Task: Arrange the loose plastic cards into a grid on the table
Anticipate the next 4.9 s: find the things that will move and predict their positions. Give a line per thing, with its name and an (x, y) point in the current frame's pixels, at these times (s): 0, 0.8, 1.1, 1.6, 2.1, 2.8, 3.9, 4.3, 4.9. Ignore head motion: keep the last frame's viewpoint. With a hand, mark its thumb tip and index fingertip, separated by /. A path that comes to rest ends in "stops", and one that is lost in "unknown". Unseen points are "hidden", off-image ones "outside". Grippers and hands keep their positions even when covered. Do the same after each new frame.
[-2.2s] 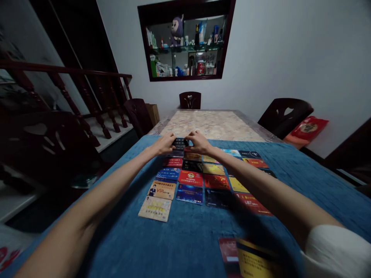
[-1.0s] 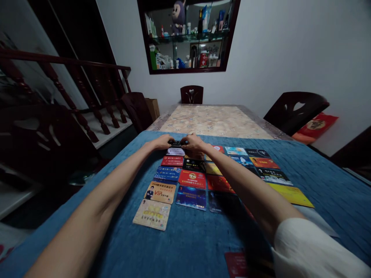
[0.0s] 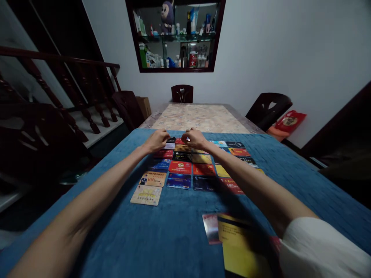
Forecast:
red plastic card: hidden outside outside outside outside (270, 255) (247, 233) (245, 228) (242, 220)
left hand: (168, 138)/(170, 141) (215, 181)/(219, 187) (253, 223)/(254, 229) outside outside (250, 250)/(255, 254) (222, 229)/(240, 224) (219, 224)/(236, 216) (219, 217)/(236, 207)
right hand: (186, 141)/(183, 142) (233, 177)/(230, 180) (268, 205)/(262, 206) (273, 240)/(269, 243) (274, 244)/(270, 244) (288, 243)/(266, 237) (268, 236)/(254, 222) (260, 237)/(250, 216) (258, 229)/(248, 207)

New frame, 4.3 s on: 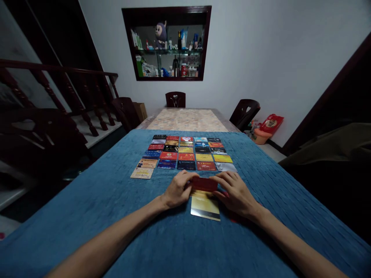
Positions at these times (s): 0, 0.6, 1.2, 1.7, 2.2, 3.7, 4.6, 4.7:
red plastic card: (204, 184) (202, 179) (196, 162) (184, 149) (175, 136) (173, 137) stops
left hand: (190, 184)/(200, 178) (189, 180)/(199, 172) (186, 167)/(193, 154) (176, 153)/(183, 143) (169, 140)/(172, 132) (168, 140)/(170, 139) stops
right hand: (213, 189)/(207, 176) (212, 184)/(206, 171) (204, 168)/(198, 155) (189, 154)/(185, 144) (180, 141)/(178, 134) (177, 140)/(177, 140) stops

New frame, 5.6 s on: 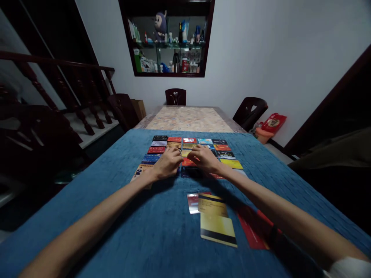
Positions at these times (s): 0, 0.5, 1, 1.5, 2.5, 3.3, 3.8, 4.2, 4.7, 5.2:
gold plastic card: (213, 205) (213, 205) (211, 204) (210, 202) (206, 190) (205, 185) (207, 183) (219, 186) (206, 194) (204, 191)
left hand: (180, 161)/(183, 164) (200, 198)/(201, 197) (198, 214)/(208, 207) (200, 212)/(207, 205) (194, 191)/(201, 188) (193, 189)/(195, 188) (195, 193)/(200, 190) (197, 193)/(201, 190) (199, 196)/(204, 195) (193, 190)/(199, 188)
right hand: (189, 158)/(188, 160) (211, 184)/(209, 186) (223, 204)/(217, 205) (229, 215)/(217, 209) (222, 193)/(215, 194) (218, 194)/(216, 195) (222, 189)/(217, 186) (225, 186)/(219, 184) (210, 194)/(205, 194) (218, 193)/(211, 186)

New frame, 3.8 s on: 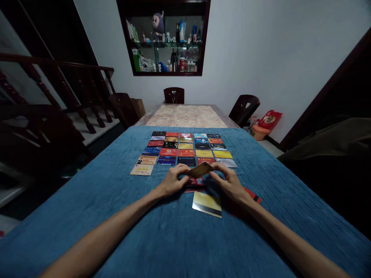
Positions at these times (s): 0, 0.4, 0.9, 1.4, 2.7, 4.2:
gold plastic card: (200, 170) (209, 171) (198, 179) (197, 177) (195, 174) (172, 139)
left hand: (188, 177)/(193, 174) (190, 176)/(193, 173) (192, 178)/(196, 177) (186, 175)/(192, 172) (189, 182)/(192, 168) (167, 144)/(168, 141)
right hand: (210, 171)/(207, 170) (212, 169)/(208, 167) (200, 176)/(196, 177) (208, 177)/(202, 171) (205, 181)/(199, 167) (178, 144)/(179, 141)

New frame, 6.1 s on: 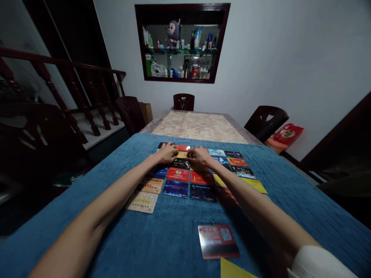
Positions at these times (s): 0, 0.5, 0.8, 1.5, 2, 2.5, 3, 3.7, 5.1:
dark red patterned card: (218, 241) (218, 241) (218, 241) (218, 241) (218, 241) (218, 238) (218, 238) (218, 224) (216, 219)
left hand: (176, 157)/(176, 158) (173, 149)/(176, 150) (169, 144)/(173, 147) (184, 184)/(192, 186) (209, 237)/(214, 237) (210, 258)/(214, 245) (210, 256)/(212, 242) (204, 223)/(210, 222) (201, 237)/(214, 208)
right hand: (189, 158)/(188, 156) (192, 155)/(190, 153) (199, 152)/(196, 154) (215, 177)/(213, 180) (229, 222)/(224, 223) (230, 245)/(223, 239) (233, 253)/(224, 243) (234, 230)/(230, 233) (228, 230)/(216, 208)

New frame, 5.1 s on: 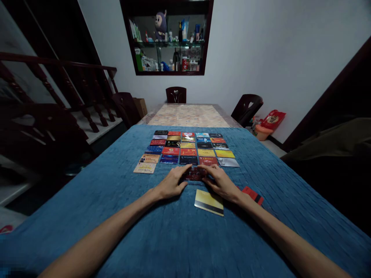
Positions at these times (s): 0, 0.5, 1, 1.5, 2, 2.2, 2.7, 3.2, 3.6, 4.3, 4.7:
dark red patterned card: (196, 173) (193, 173) (175, 163) (166, 167) (167, 171) (167, 171) (168, 170) (168, 171) (170, 170) (166, 170) (166, 170)
left hand: (186, 184)/(193, 165) (186, 180)/(191, 164) (169, 170)/(175, 154) (162, 172)/(164, 163) (163, 175)/(166, 169) (163, 175)/(166, 169) (163, 174)/(167, 170) (163, 173)/(167, 170) (172, 177)/(176, 173) (202, 211)/(209, 201) (201, 212)/(203, 204)
right hand: (203, 178)/(195, 166) (201, 180)/(195, 165) (182, 171)/(180, 157) (172, 173)/(171, 161) (173, 175)/(175, 170) (173, 175)/(175, 170) (172, 175)/(174, 170) (172, 176)/(174, 169) (189, 175)/(189, 170) (206, 194)/(207, 193) (209, 200)/(208, 198)

